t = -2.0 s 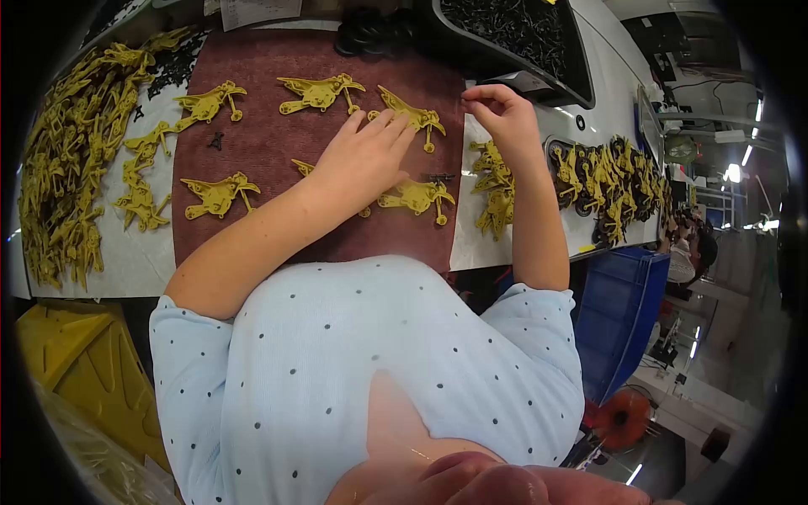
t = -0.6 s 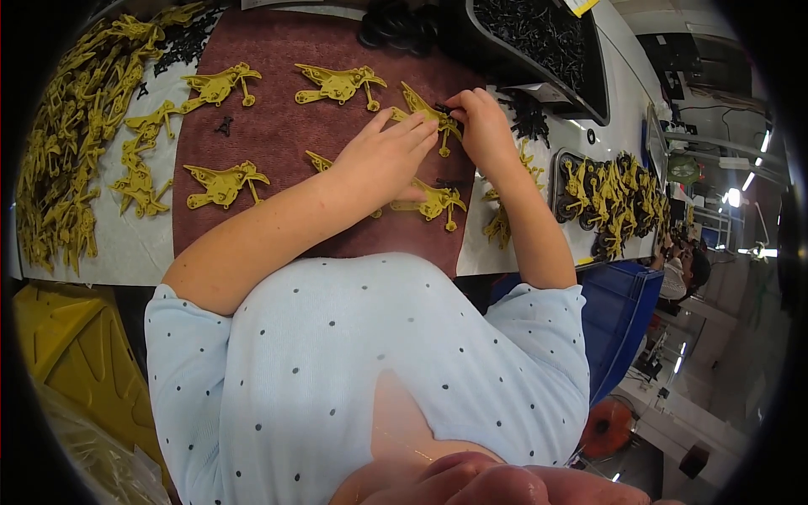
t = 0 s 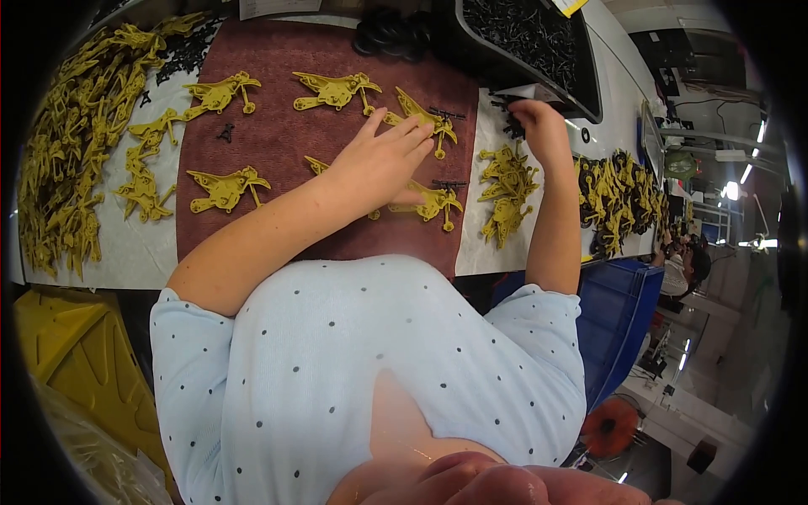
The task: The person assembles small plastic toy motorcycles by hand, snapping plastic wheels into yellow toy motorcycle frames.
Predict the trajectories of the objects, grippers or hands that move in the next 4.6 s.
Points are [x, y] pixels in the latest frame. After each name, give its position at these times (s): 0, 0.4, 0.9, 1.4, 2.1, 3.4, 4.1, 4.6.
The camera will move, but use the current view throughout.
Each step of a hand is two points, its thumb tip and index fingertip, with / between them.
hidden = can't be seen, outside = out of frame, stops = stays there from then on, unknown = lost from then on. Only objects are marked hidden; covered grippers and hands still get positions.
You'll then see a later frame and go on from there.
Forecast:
black toy handlebar: hidden [509, 121] [435, 72] [350, 66] [349, 71] [355, 70] stops
left hand: [416, 195]/[428, 139] [402, 208]/[416, 145] [350, 161]/[337, 91] [354, 162]/[339, 93] [350, 162]/[338, 95] [354, 248]/[339, 223] [356, 238]/[342, 222] [351, 243]/[334, 221]
right hand: [518, 114]/[513, 103] [509, 127]/[511, 121] [436, 74]/[426, 61] [368, 68]/[355, 57] [371, 73]/[359, 63] [383, 168]/[372, 154] [382, 171]/[373, 162] [526, 121]/[528, 112]

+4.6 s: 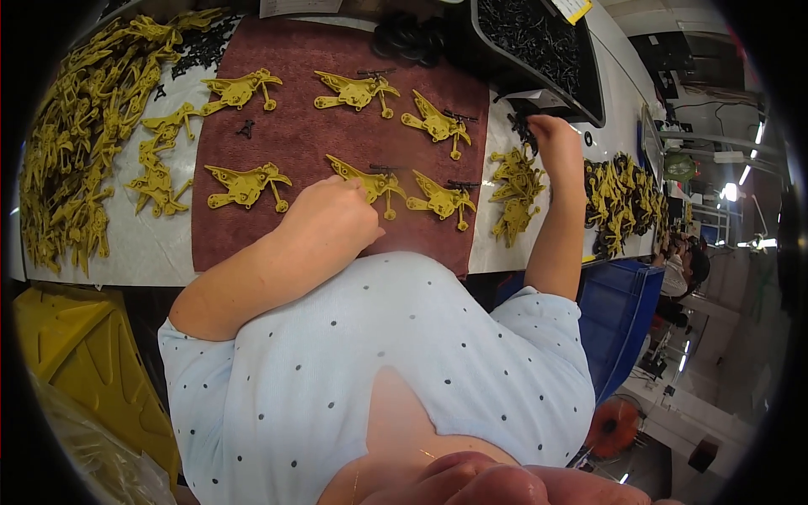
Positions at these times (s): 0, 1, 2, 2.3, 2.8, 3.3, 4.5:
black toy handlebar: [525, 122] [491, 100] [266, 158] stops
black toy handlebar: hidden hidden hidden hidden hidden [510, 116] [283, 51]
left hand: [368, 241]/[352, 220] [252, 215]/[253, 190] [260, 218]/[260, 189] [261, 219]/[263, 190] [256, 218]/[259, 190] [258, 206]/[257, 186] unknown
right hand: [533, 126]/[534, 117] [485, 109]/[479, 104] [282, 154]/[280, 146] [280, 160]/[282, 150] [449, 112]/[450, 102] [510, 120]/[519, 118] [307, 49]/[305, 38]

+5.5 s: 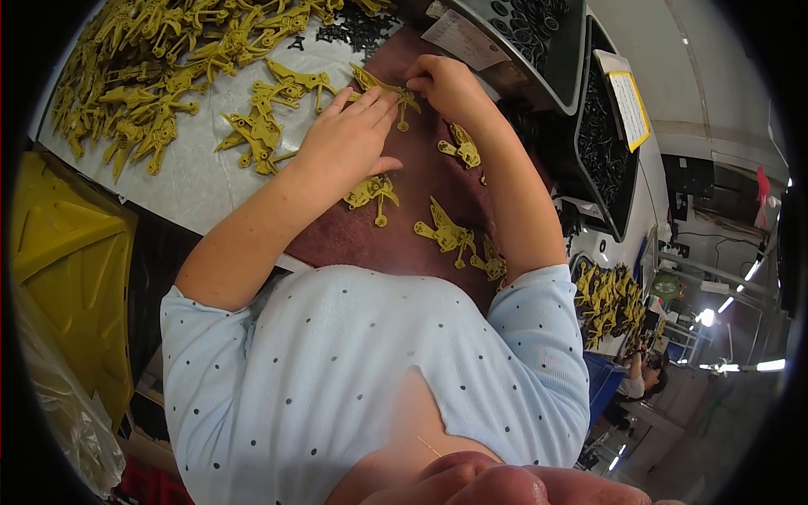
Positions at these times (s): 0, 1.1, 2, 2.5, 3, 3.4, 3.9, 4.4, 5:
stack of black toy wheels: [508, 115] [508, 115] [508, 115] [508, 115] [502, 112] [521, 137] [421, 155] stops
black toy wheel: hidden hidden hidden hidden hidden hidden hidden [405, 152] [401, 124]
right hand: [413, 83]/[411, 76] [548, 200]/[543, 188] [542, 236]/[539, 226] [543, 196]/[546, 186] [508, 128]/[508, 106] [524, 145]/[534, 128] [433, 170]/[436, 144] [439, 181]/[446, 159] [436, 158]/[437, 147]

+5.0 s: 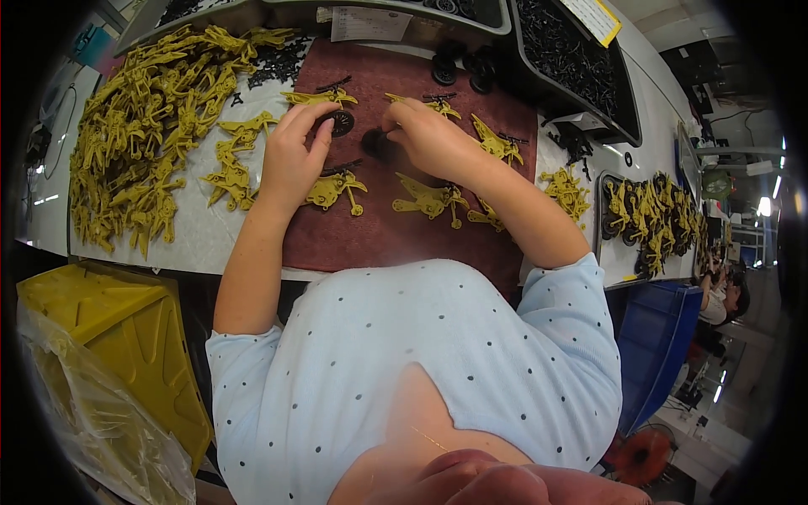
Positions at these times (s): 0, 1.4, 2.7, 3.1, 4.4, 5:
black toy wheel: [338, 122] [283, 105] [287, 119] stops
black toy wheel: [390, 129] [349, 118] stops
left hand: [331, 125]/[334, 108] [276, 109]/[276, 89] [282, 123]/[279, 108] [284, 126]/[280, 111] [295, 127]/[279, 106] [296, 115]/[283, 98]
right hand: [393, 136]/[390, 126] [355, 108]/[354, 99] [384, 128]/[384, 112] [382, 129]/[383, 114] [384, 133]/[383, 118] [419, 118]/[414, 105]

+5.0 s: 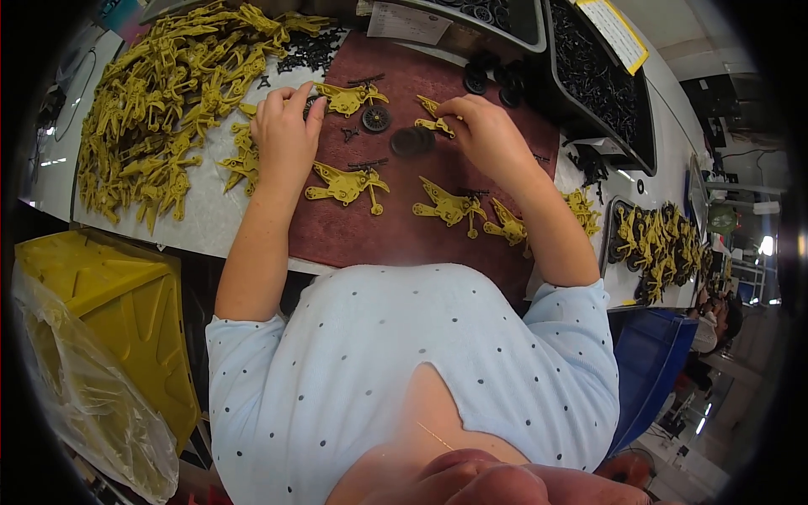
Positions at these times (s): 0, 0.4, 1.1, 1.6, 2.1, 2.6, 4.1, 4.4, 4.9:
black toy wheel: hidden hidden hidden [406, 104] [421, 123] [417, 124] [417, 122] [417, 118] hidden
black toy wheel: hidden hidden hidden [503, 122] [479, 141] [476, 142] stops
black toy wheel: hidden hidden hidden [413, 159] [413, 159] [413, 159] [413, 159] [413, 156] [523, 146]
left hand: [321, 107]/[310, 88] [404, 156]/[397, 138] [414, 155]/[405, 127] [405, 122]/[406, 89] [412, 138]/[421, 109] [409, 140]/[416, 110] [411, 135]/[418, 110] [409, 121]/[414, 97] [455, 91]/[450, 79]
right hand: [446, 125]/[442, 111] [433, 154]/[419, 123] [431, 161]/[424, 131] [500, 138]/[508, 109] [472, 157]/[479, 129] [473, 161]/[479, 130] [469, 154]/[477, 138] [423, 166]/[426, 141] [513, 163]/[523, 134]

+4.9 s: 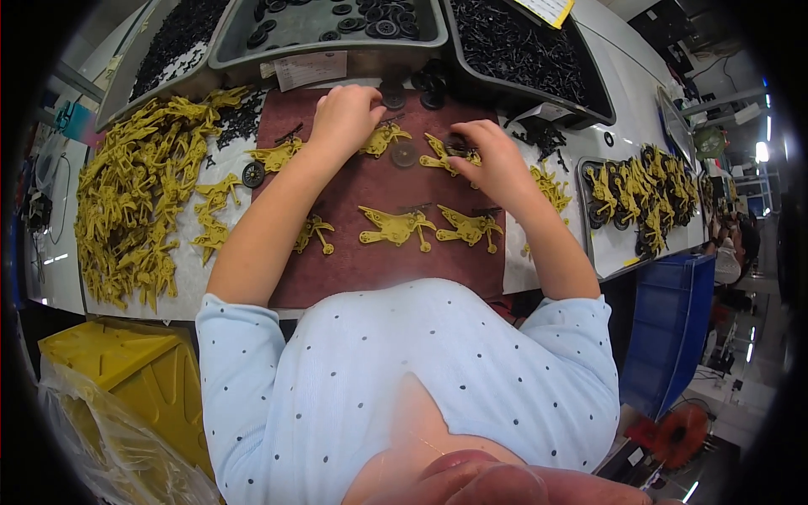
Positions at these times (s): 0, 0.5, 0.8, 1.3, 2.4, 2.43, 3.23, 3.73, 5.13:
black toy wheel: [457, 143] [482, 181] [475, 188] [485, 187] stops
black toy wheel: hidden [396, 86] [416, 119] [441, 158] stops
black toy wheel: hidden hidden hidden [388, 91] [387, 80] [386, 80] [444, 232] stops
black toy wheel: [432, 98] [432, 98] [432, 98] [432, 98] [432, 97] [431, 98] [493, 247] stops
left hand: [382, 111]/[375, 101] [394, 101]/[374, 81] [408, 131]/[406, 105] [429, 173]/[439, 149] [383, 98]/[377, 91] [381, 98]/[375, 91] [431, 249]/[445, 217] [430, 253]/[443, 224] [385, 225]/[405, 168]
right hand: [453, 163]/[454, 131] [478, 195]/[483, 168] [472, 201]/[474, 175] [480, 199]/[483, 174] [438, 116]/[440, 109] [433, 113]/[435, 107] [503, 246]/[504, 239] [499, 250]/[500, 242] [432, 104]/[430, 101]

